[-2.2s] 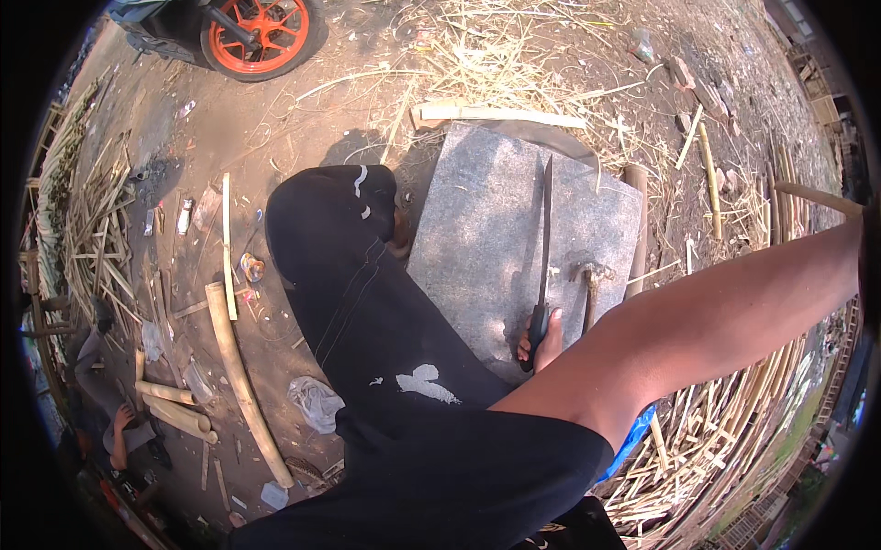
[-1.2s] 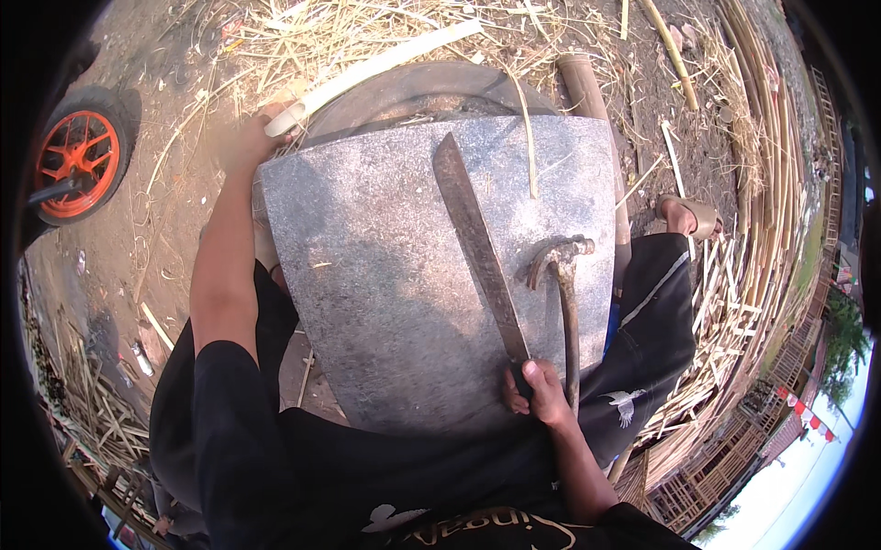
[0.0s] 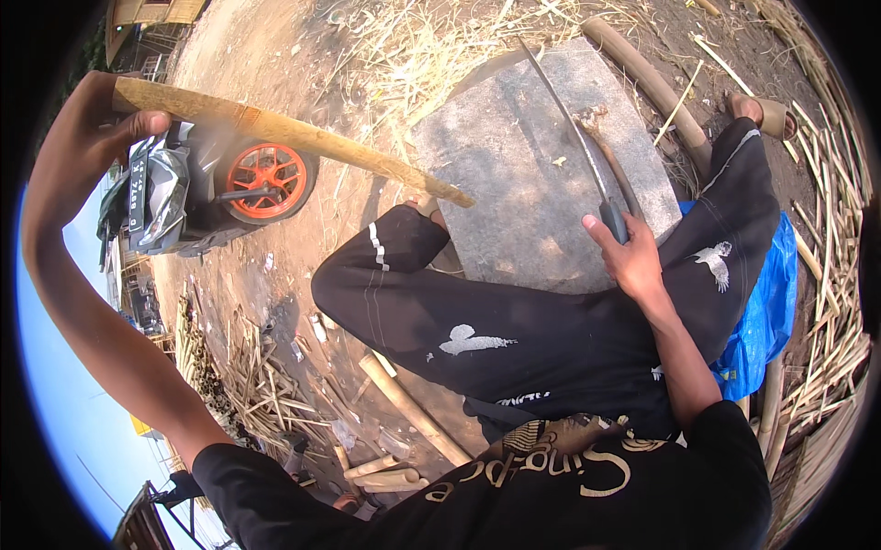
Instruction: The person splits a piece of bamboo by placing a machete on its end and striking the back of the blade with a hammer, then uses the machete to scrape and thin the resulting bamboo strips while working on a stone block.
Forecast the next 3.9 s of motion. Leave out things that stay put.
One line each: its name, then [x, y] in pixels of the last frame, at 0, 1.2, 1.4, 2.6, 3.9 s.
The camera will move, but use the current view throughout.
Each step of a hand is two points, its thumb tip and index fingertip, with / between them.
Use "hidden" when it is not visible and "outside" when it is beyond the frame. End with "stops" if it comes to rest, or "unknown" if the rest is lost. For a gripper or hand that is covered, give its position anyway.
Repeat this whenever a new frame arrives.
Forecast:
machete with black handle: [580, 142] [513, 139] [515, 142] [530, 147] [525, 134]
wide split bamboo piece: [303, 135] [352, 81] [359, 92] [352, 152] [328, 151]
left hand: [159, 116]/[135, 92] [83, 169]/[117, 64] [92, 151]/[149, 45] [153, 192]/[196, 131] [218, 84]/[235, 96]
right hand: [587, 220]/[606, 247] [547, 178]/[570, 216] [545, 180]/[567, 216] [553, 166]/[562, 207] [548, 155]/[551, 201]

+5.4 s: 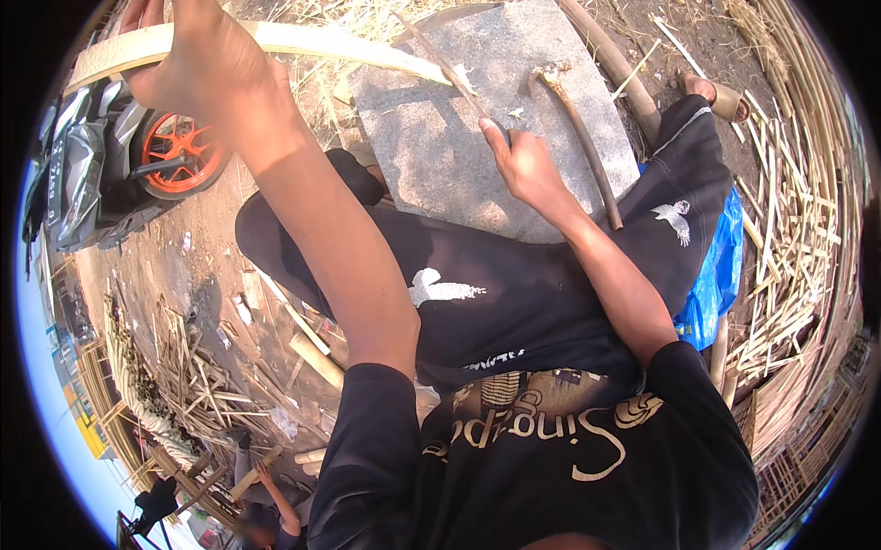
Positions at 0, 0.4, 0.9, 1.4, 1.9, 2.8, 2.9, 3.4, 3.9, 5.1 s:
machete with black handle: [465, 94] [488, 94] [472, 108] [482, 113] [552, 153] [594, 8] outside hidden hidden hidden
wide split bamboo piece: [289, 39] [286, 43] [304, 51] [258, 68] [199, 196] outside outside outside outside outside
right hand: [483, 129]/[509, 166] [517, 100]/[518, 147] [490, 136]/[509, 167] [510, 153]/[533, 182] [609, 191]/[642, 185] [655, 144]/[625, 192] [729, 154]/[652, 198] unknown

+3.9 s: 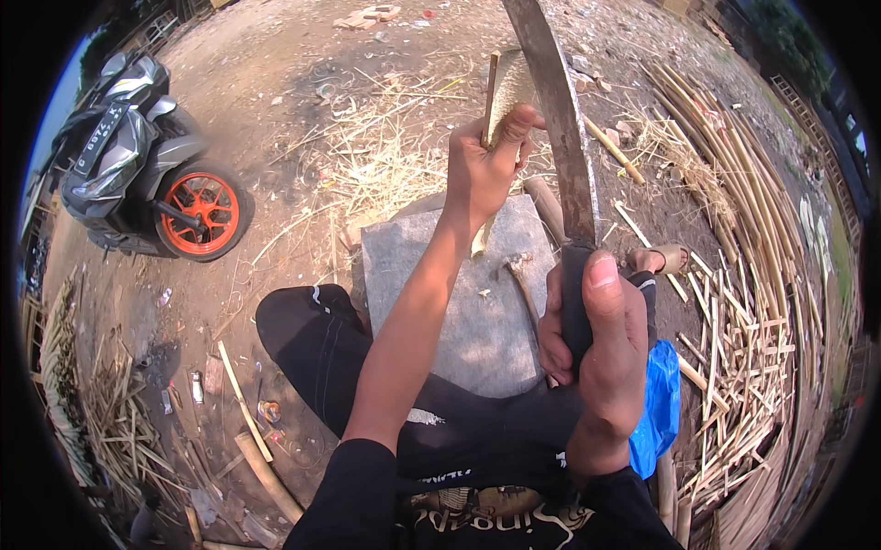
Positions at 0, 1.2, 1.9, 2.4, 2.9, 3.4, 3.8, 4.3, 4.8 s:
machete with black handle: [571, 158] [681, 104] [538, 114] [545, 116] [549, 109] [507, 94] [447, 65] [431, 94] [381, 87]
wide split bamboo piece: [501, 124] [496, 115] [486, 118] [491, 117] [492, 118] [478, 116] [476, 115] [483, 144] [469, 148]
left hand: [527, 108]/[541, 130] [519, 78]/[531, 118] [508, 79]/[523, 117] [518, 80]/[528, 120] [517, 82]/[526, 124] [501, 82]/[518, 112] [339, 104]/[363, 118] [437, 125]/[414, 177] [362, 111]/[382, 176]
right hand: [602, 251]/[554, 308] [724, 176]/[621, 245] [584, 173]/[528, 243] [584, 167]/[532, 238] [585, 165]/[528, 233] [529, 141]/[481, 214] [434, 119]/[425, 174] [390, 175]/[412, 188] [467, 198]/[520, 169]

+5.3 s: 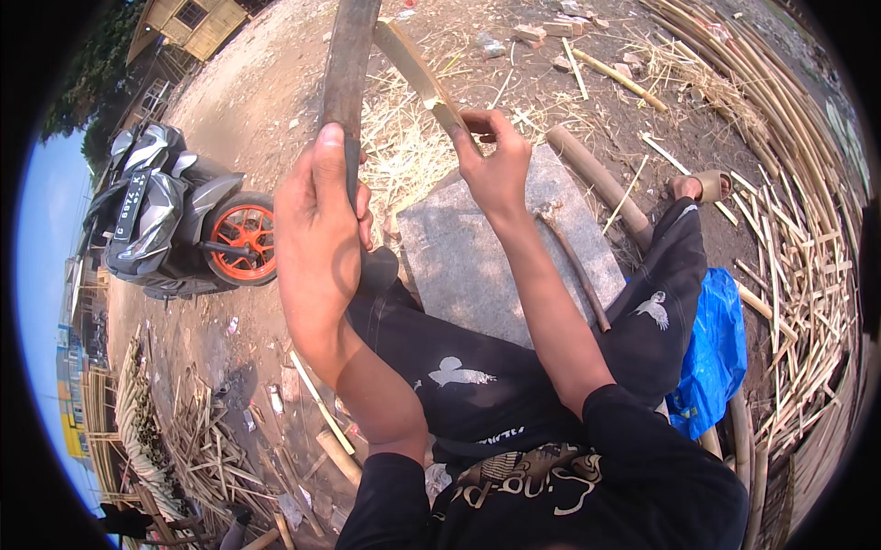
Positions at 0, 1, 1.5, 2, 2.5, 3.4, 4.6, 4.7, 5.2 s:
machete with black handle: [343, 96] [401, 78] [401, 74] [346, 76] [380, 45] [363, 31] [412, 17] [413, 20] [413, 38]
claw hammer: [575, 264] [575, 264] [571, 251] [570, 246] [601, 158] outside hidden hidden outside
wide split bamboo piece: [440, 110] [501, 98] [497, 91] [432, 103] [427, 100] [407, 99] [444, 96] stops
left hand: [329, 127]/[365, 164] [376, 106]/[406, 148] [374, 111]/[405, 154] [376, 117]/[339, 173] [396, 118]/[366, 159] [371, 105]/[337, 140] [391, 98]/[346, 109] [394, 97]/[349, 109] [383, 112]/[341, 122]
right hand: [452, 136]/[467, 115] [586, 214]/[547, 131] [576, 228]/[537, 149] [584, 302]/[606, 286] [625, 212]/[632, 230] [656, 52]/[661, 14] unknown

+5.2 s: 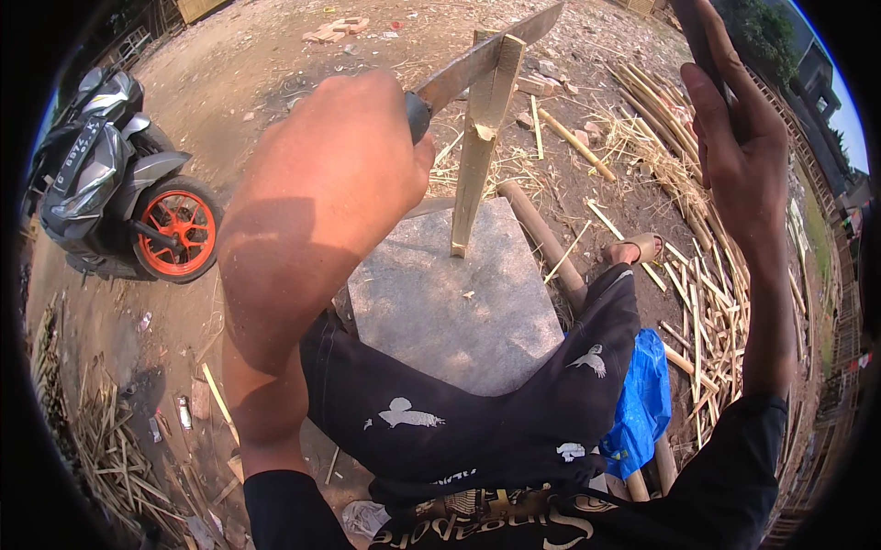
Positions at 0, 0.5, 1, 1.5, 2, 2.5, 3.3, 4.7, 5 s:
machete with black handle: [468, 69] [459, 92] [451, 79] [464, 77] [456, 81] [442, 108] [446, 150] [424, 221] [433, 230]
claw hammer: [695, 34] [614, 78] [607, 94] [735, 70] [702, 77] [575, 139] [619, 124] [616, 137] [517, 218]
wide split bamboo piece: [479, 140] [483, 145] [466, 128] [475, 132] [471, 133] [463, 148] [456, 151] [446, 221] [451, 208]
left hand: [411, 134]/[352, 128] [400, 148]/[350, 133] [360, 134]/[338, 126] [357, 112]/[345, 104] [346, 121]/[332, 110] [347, 138]/[330, 127] [377, 196]/[364, 189] [396, 245]/[397, 250] [403, 255]/[403, 259]
right hand: [674, 97]/[666, 50] [635, 113]/[628, 64] [621, 188]/[626, 188] [722, 174]/[724, 116] [715, 168]/[715, 108] [652, 201]/[643, 143] [652, 190]/[648, 144] [605, 174]/[611, 135] [539, 258]/[535, 230]

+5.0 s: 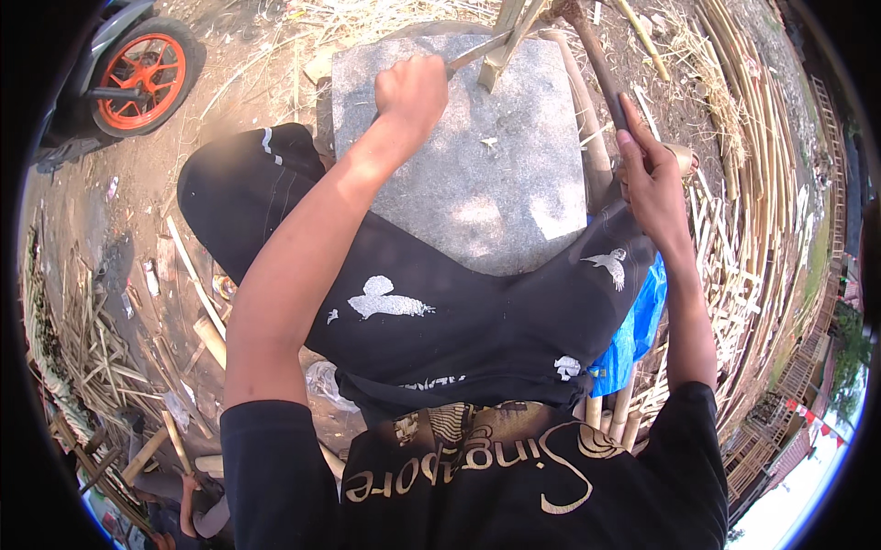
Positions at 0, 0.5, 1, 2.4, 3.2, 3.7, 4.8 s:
machete with black handle: [475, 54] [475, 61] [473, 67] [489, 53] [499, 56] [517, 73] [517, 90]
claw hammer: [603, 76] [561, 85] [570, 84] [596, 172] [608, 176] [552, 171] [552, 180]
wide split bamboo piece: [507, 34] [506, 46] [507, 40] [509, 47] [521, 30] [562, 45] [643, 31]
left hand: [426, 76]/[424, 81] [429, 81]/[426, 85] [420, 89]/[421, 95] [426, 80]/[418, 79] [431, 78]/[426, 77] [463, 87]/[456, 88] [477, 115]/[448, 112]
right hand: [617, 137]/[620, 99] [591, 132]/[592, 96] [596, 130]/[602, 97] [587, 197]/[566, 199] [601, 200]/[573, 197] [560, 195]/[538, 201] [559, 199]/[550, 189]

